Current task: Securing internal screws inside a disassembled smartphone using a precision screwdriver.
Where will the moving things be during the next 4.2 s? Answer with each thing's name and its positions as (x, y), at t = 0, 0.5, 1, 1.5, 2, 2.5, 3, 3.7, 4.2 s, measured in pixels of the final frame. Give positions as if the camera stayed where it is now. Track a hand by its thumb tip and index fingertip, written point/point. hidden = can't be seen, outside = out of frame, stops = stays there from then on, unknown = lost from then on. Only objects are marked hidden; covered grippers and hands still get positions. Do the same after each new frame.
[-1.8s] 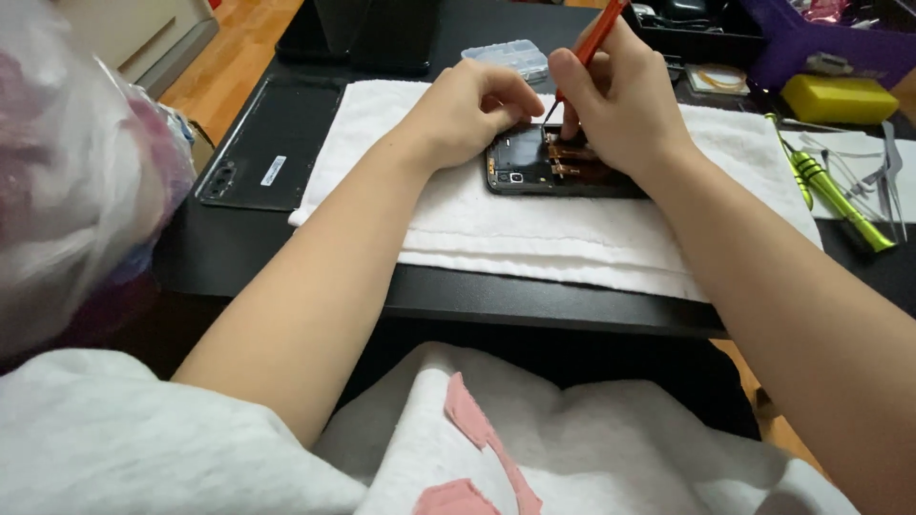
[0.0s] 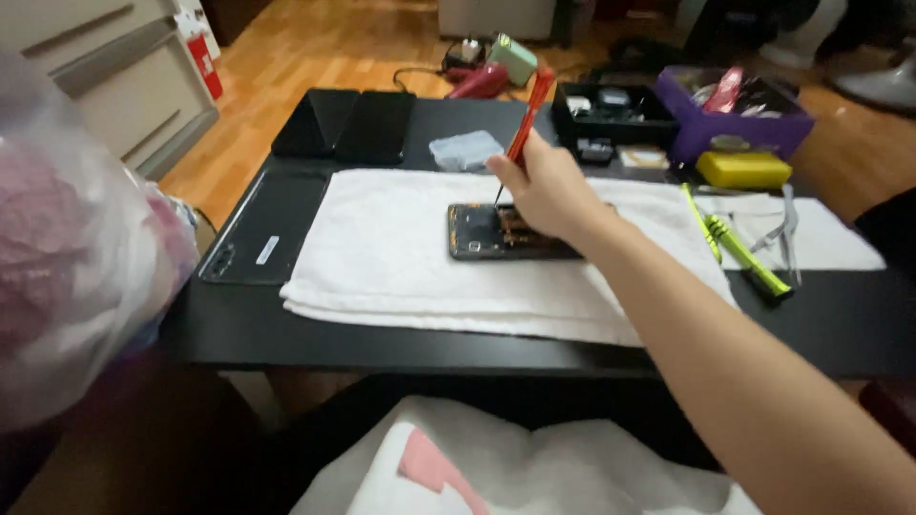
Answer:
red precision screwdriver: (522, 134) (507, 138) (496, 142) (503, 137) (497, 138) (508, 143) stops
right hand: (493, 159)/(515, 170) (482, 173)/(499, 178) (479, 174)/(497, 170) (480, 172)/(509, 177) (485, 173)/(500, 178) (488, 174)/(497, 177) (483, 171)/(506, 175) (499, 175)/(489, 160) (494, 171)/(488, 162)

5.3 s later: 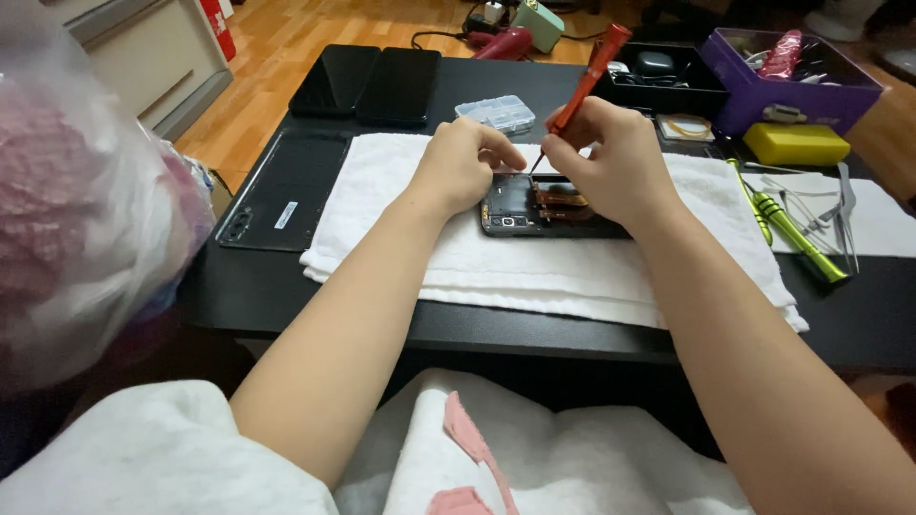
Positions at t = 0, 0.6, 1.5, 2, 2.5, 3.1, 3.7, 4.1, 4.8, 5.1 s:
red precision screwdriver: (577, 97) (600, 119) (596, 117) (571, 109) (589, 109) (578, 103) (562, 92) (570, 95) (572, 97) (560, 97)
right hand: (550, 143)/(548, 130) (561, 149)/(547, 147) (550, 156)/(550, 151) (524, 123)/(536, 161) (552, 141)/(572, 166) (553, 148)/(547, 154) (533, 123)/(543, 134) (540, 128)/(542, 123) (540, 124)/(544, 123) (530, 130)/(535, 130)

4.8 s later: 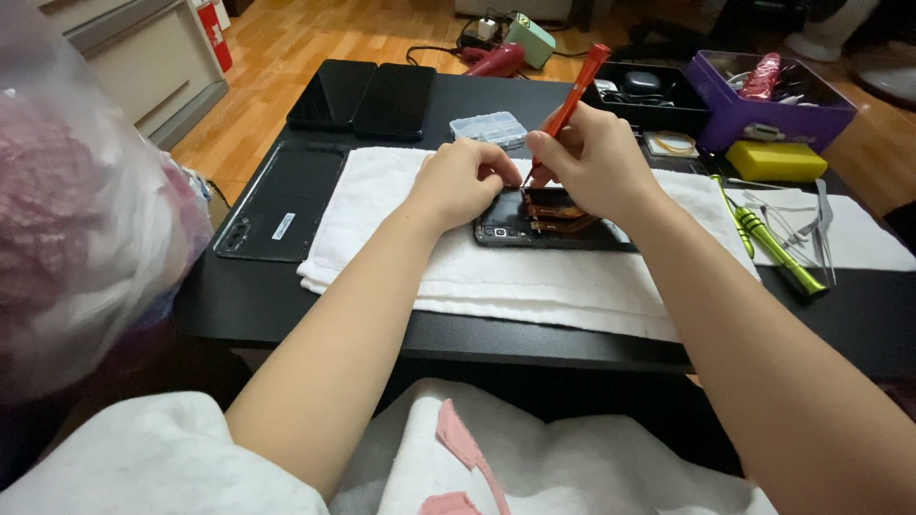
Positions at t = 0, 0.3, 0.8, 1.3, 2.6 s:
right hand: (531, 140)/(536, 139) (522, 145)/(527, 145) (525, 157)/(524, 160) (508, 115)/(537, 166) (527, 141)/(532, 158)

